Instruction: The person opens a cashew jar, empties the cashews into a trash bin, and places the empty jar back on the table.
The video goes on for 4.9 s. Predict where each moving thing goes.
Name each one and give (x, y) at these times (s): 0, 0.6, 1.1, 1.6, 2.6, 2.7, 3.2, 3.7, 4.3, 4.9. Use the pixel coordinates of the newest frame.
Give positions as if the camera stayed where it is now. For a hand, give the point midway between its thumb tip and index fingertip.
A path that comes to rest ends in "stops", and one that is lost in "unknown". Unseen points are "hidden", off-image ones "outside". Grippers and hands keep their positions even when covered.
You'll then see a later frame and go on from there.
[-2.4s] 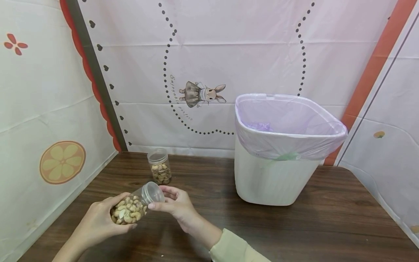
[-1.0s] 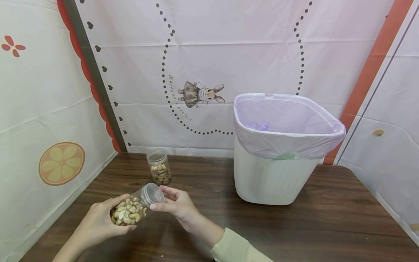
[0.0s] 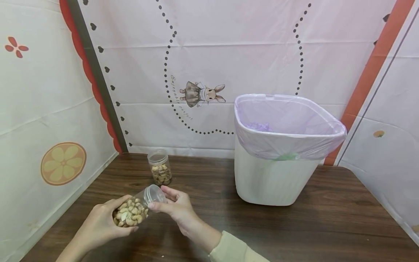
clear plastic jar: (136, 207) (138, 200) (132, 203) (133, 201) (133, 201) (133, 201) (132, 201) (129, 202) stops
round clear jar lid: (155, 196) (156, 189) (150, 192) (152, 190) (154, 189) (154, 189) (157, 188) (162, 189) (165, 196) (164, 206)
bunch of cashews: (130, 213) (132, 206) (126, 209) (127, 206) (126, 207) (126, 207) (124, 207) (121, 208) stops
left hand: (132, 215) (134, 206) (127, 209) (129, 208) (128, 208) (127, 208) (125, 208) (123, 208) stops
right hand: (153, 196) (154, 189) (147, 192) (150, 190) (151, 189) (151, 189) (153, 189) (158, 190) (162, 196) (160, 206)

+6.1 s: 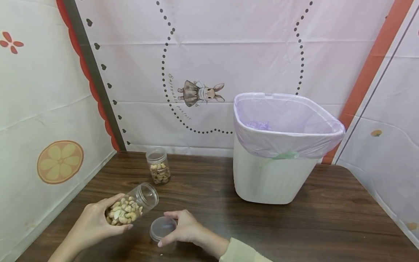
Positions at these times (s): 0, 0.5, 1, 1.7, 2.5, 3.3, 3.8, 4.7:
clear plastic jar: (132, 205) (133, 204) (132, 204) (140, 200) (156, 189) (173, 176) (185, 169) (200, 149)
round clear jar lid: (163, 229) (164, 237) stops
bunch of cashews: (124, 211) (124, 211) (124, 211) (132, 205) (148, 194) (166, 182) (177, 174) (191, 153)
left hand: (125, 211) (125, 211) (126, 211) (133, 206) (149, 194) (167, 182) (179, 175) (194, 155)
right hand: (158, 231) (159, 234) (159, 233) (169, 218) (206, 196) (239, 184) (260, 177) (318, 167)

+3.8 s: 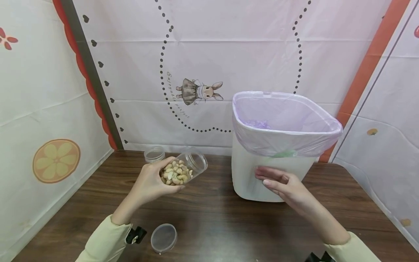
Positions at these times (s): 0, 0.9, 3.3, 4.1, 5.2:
clear plastic jar: (184, 168) (199, 148) (227, 96) (232, 98) (239, 95)
bunch of cashews: (176, 173) (190, 152) (220, 100) (224, 99) (231, 98)
left hand: (178, 174) (193, 154) (222, 103) (224, 101) (226, 99)
right hand: (259, 176) (316, 165) unknown

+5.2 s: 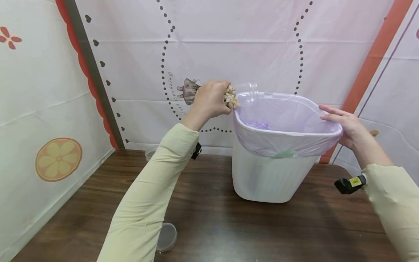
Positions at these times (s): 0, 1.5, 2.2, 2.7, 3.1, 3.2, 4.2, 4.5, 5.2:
clear plastic jar: (240, 96) (245, 100) (246, 101) (246, 101) (247, 102) stops
bunch of cashews: (232, 98) (245, 103) (248, 105) (248, 105) (249, 106) (249, 106) (251, 111) stops
left hand: (227, 99) (235, 95) (235, 92) (235, 92) (237, 91) (237, 91) (241, 96) stops

